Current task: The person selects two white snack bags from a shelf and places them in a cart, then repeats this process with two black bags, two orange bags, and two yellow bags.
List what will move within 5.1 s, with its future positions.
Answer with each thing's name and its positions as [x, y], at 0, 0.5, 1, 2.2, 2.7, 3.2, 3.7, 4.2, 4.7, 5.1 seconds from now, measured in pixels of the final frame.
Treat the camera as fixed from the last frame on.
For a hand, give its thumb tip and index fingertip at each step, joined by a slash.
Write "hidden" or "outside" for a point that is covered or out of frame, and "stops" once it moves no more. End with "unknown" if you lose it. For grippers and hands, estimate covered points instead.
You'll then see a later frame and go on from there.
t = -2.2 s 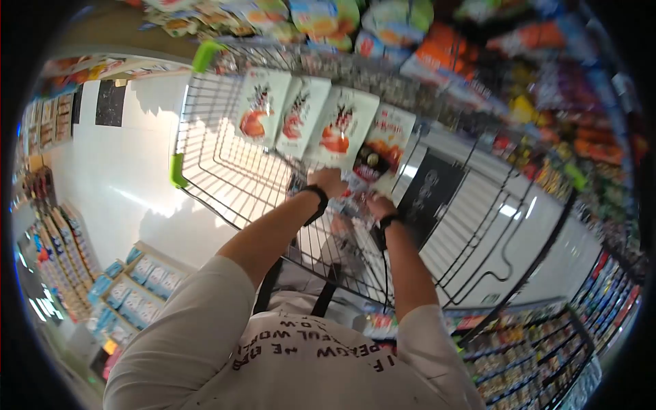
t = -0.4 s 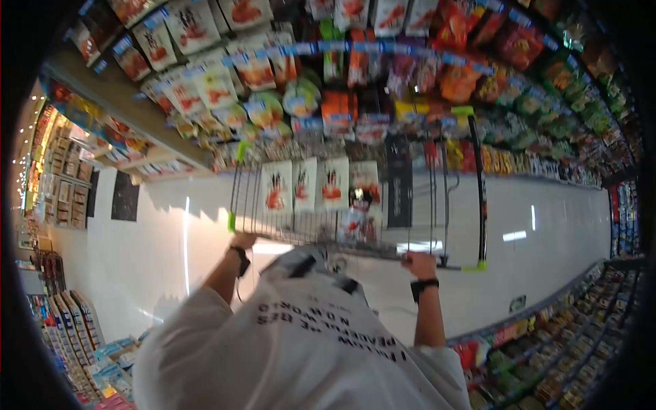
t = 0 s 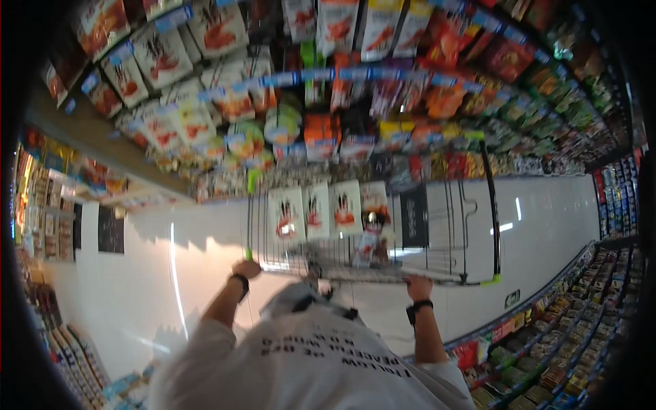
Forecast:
wire shopping cart with green corners: [369, 217] [383, 206] stops
orange and white snack bag: hidden [323, 5] outside [340, 166] [426, 196] [481, 216] [442, 209] [438, 202] [433, 202] [441, 208]
orange and white snack bag: hidden [321, 8] [340, 1] [349, 169] [488, 179] [504, 206] [495, 205] [482, 196] [486, 197] [480, 210]
left hand: [258, 268]/[255, 269] [258, 99]/[264, 97] [333, 14]/[325, 5] [345, 185]/[348, 170] [417, 230]/[413, 202] [452, 229]/[447, 212] [422, 219]/[416, 202] [412, 210]/[406, 187] [404, 203]/[404, 188] [415, 209]/[410, 193]
right hand: [407, 281]/[408, 280] [381, 116]/[380, 110] [336, 15]/[345, 9] [355, 208]/[363, 191] [466, 209]/[462, 205] [478, 230]/[470, 215] [485, 208]/[473, 198] [463, 219]/[457, 201] [473, 215]/[466, 198] [475, 214]/[466, 200]

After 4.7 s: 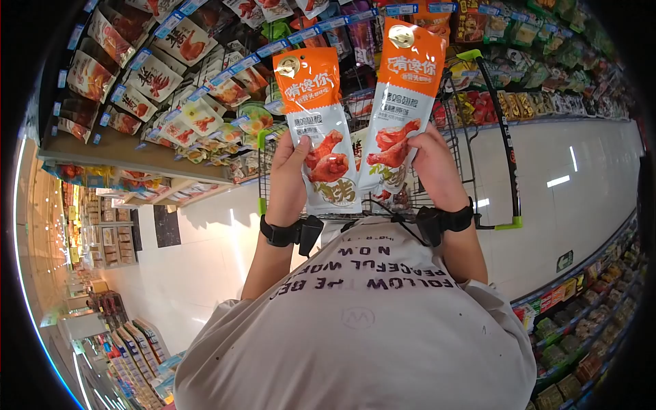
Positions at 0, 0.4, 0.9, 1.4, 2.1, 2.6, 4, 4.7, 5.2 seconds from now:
orange and white snack bag: [318, 128] [327, 133] [326, 139] [320, 146] [324, 156] [321, 148] [243, 172] [223, 145] [243, 134]
orange and white snack bag: [403, 108] [389, 124] [395, 146] [394, 153] [362, 158] [387, 132] [295, 141] [287, 160] [258, 137]
left hand: [305, 139]/[310, 124] [316, 142]/[319, 127] [323, 145]/[324, 131] [317, 160]/[315, 138] [310, 151]/[322, 138] [323, 168]/[315, 144] [251, 185]/[241, 171] [213, 156]/[235, 139] [241, 157]/[260, 138]
right hand: [414, 138]/[401, 119] [409, 135]/[397, 120] [409, 139]/[398, 127] [405, 139]/[395, 128] [376, 200]/[367, 171] [391, 164]/[385, 140] [313, 174]/[303, 153] [308, 144]/[293, 142] [257, 168]/[272, 138]

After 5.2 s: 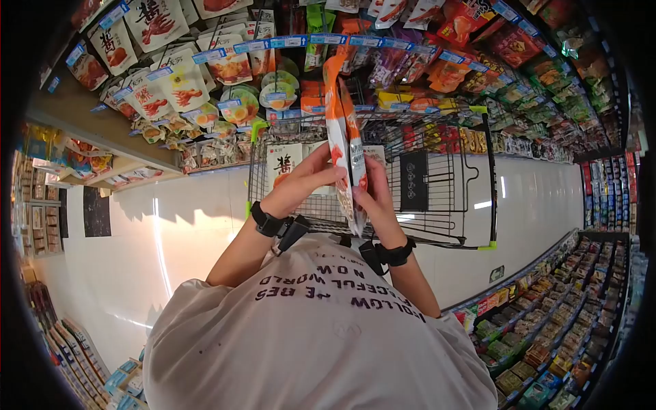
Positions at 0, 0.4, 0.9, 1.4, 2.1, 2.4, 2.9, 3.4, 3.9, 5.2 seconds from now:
orange and white snack bag: [337, 138] [314, 141] [307, 150] [333, 134] [311, 123] [315, 124] [312, 145] [323, 168] [313, 145] [322, 180]
orange and white snack bag: [354, 149] [341, 155] [368, 159] [367, 165] [371, 159] [364, 161] [386, 159] [387, 181] [365, 165] [383, 194]
left hand: [342, 170]/[348, 148] [334, 175]/[333, 151] [307, 166]/[335, 164] [331, 199]/[311, 138] [318, 182]/[292, 140] [318, 182]/[294, 142] [320, 195]/[321, 157] [302, 181]/[315, 170] [302, 164]/[310, 153] [306, 198]/[316, 169]
right hand: [354, 187]/[364, 154] [332, 191]/[347, 158] [376, 180]/[356, 167] [354, 200]/[359, 166] [356, 194]/[371, 189] [356, 195]/[370, 186] [375, 187]/[375, 156] [367, 193]/[371, 178] [359, 189]/[363, 162] [388, 202]/[368, 194]

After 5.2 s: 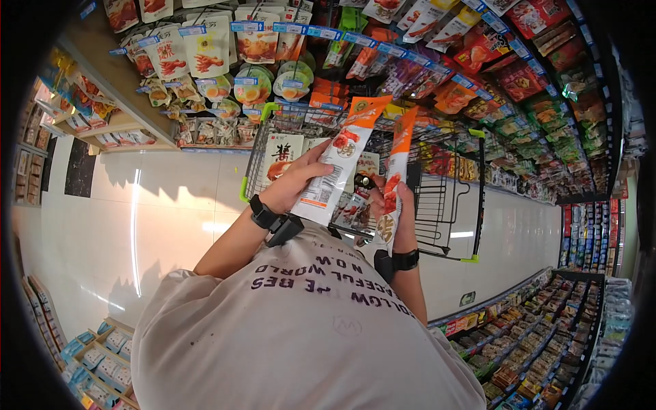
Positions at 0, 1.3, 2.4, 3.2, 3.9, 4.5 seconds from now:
orange and white snack bag: [342, 156] [341, 136] [318, 142] [342, 194] stops
orange and white snack bag: [395, 179] [377, 163] [340, 150] [343, 196] stops
left hand: [332, 163]/[339, 143] [348, 167]/[345, 127] [331, 156]/[334, 151] [340, 199]/[333, 194] [319, 179]/[319, 178] [266, 173]/[247, 160]
right hand: [403, 183]/[383, 176] [368, 190]/[381, 148] [339, 164]/[357, 147] [340, 202]/[340, 206] [356, 211]/[357, 214] [367, 235]/[367, 232]

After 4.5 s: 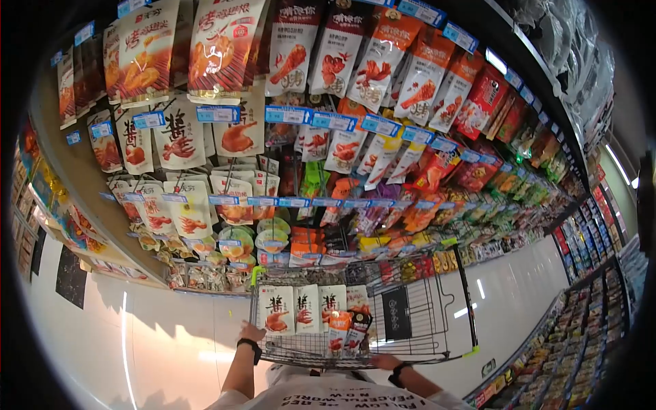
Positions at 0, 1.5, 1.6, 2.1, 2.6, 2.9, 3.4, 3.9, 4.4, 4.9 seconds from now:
yellow and white snack bag: [378, 156] [386, 189] [388, 205] [338, 297] [354, 321] [370, 331] [392, 347] [403, 353] [383, 355] [387, 358]
yellow and white snack bag with brown tape: [378, 158] [390, 191] [394, 210] [364, 304] [400, 318] [424, 326] [423, 340] [430, 352] [429, 347] [425, 347]
left hand: [265, 329]/[245, 317] [393, 209]/[382, 192] [394, 228]/[381, 207] [342, 313]/[338, 298] [369, 342]/[362, 328] [396, 354]/[386, 336] [422, 363]/[412, 351] [434, 373]/[426, 361] [412, 369]/[405, 357] [412, 368]/[408, 359]
right hand: [369, 365]/[368, 361] [399, 200]/[397, 184] [400, 219]/[398, 206] [361, 314]/[358, 305] [406, 338]/[401, 325] [431, 344]/[425, 332] [446, 347]/[435, 339] [457, 353]/[448, 342] [462, 335]/[450, 332] [452, 341]/[440, 339]

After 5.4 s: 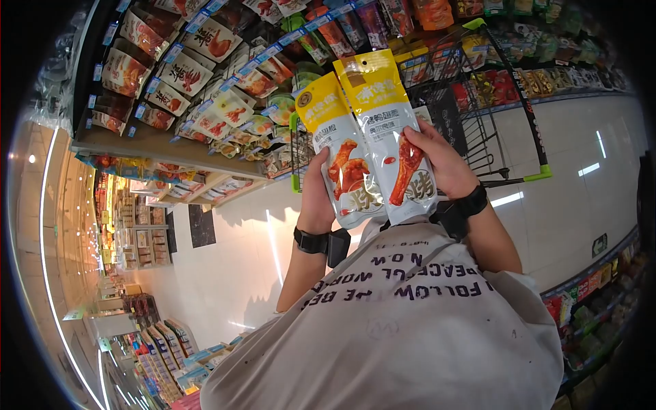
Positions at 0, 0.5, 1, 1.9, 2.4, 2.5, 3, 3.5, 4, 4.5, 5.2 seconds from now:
yellow and white snack bag: [340, 149] [344, 144] [318, 125] [333, 159] [340, 138] [336, 137] [305, 132] [270, 128] [276, 133] [266, 122] [263, 138]
yellow and white snack bag with brown tape: [390, 135] [396, 129] [383, 113] [371, 144] [373, 146] [370, 142] [322, 127] [286, 121] [290, 121] [288, 118] [282, 126]
left hand: [327, 148]/[348, 140] [335, 154]/[349, 140] [326, 158]/[314, 134] [298, 164]/[338, 147] [350, 170]/[327, 137] [346, 168]/[329, 139] [320, 162]/[300, 134] [289, 152]/[280, 133] [275, 131]/[283, 125] [277, 136]/[268, 121] [262, 133]/[270, 133]
right hand: [408, 130]/[396, 119] [411, 130]/[400, 115] [403, 137]/[396, 119] [381, 170]/[390, 117] [364, 171]/[366, 133] [361, 165]/[364, 128] [316, 164]/[319, 128] [287, 162]/[288, 122] [283, 122]/[293, 122] [284, 127]/[290, 121] [282, 127]/[279, 130]

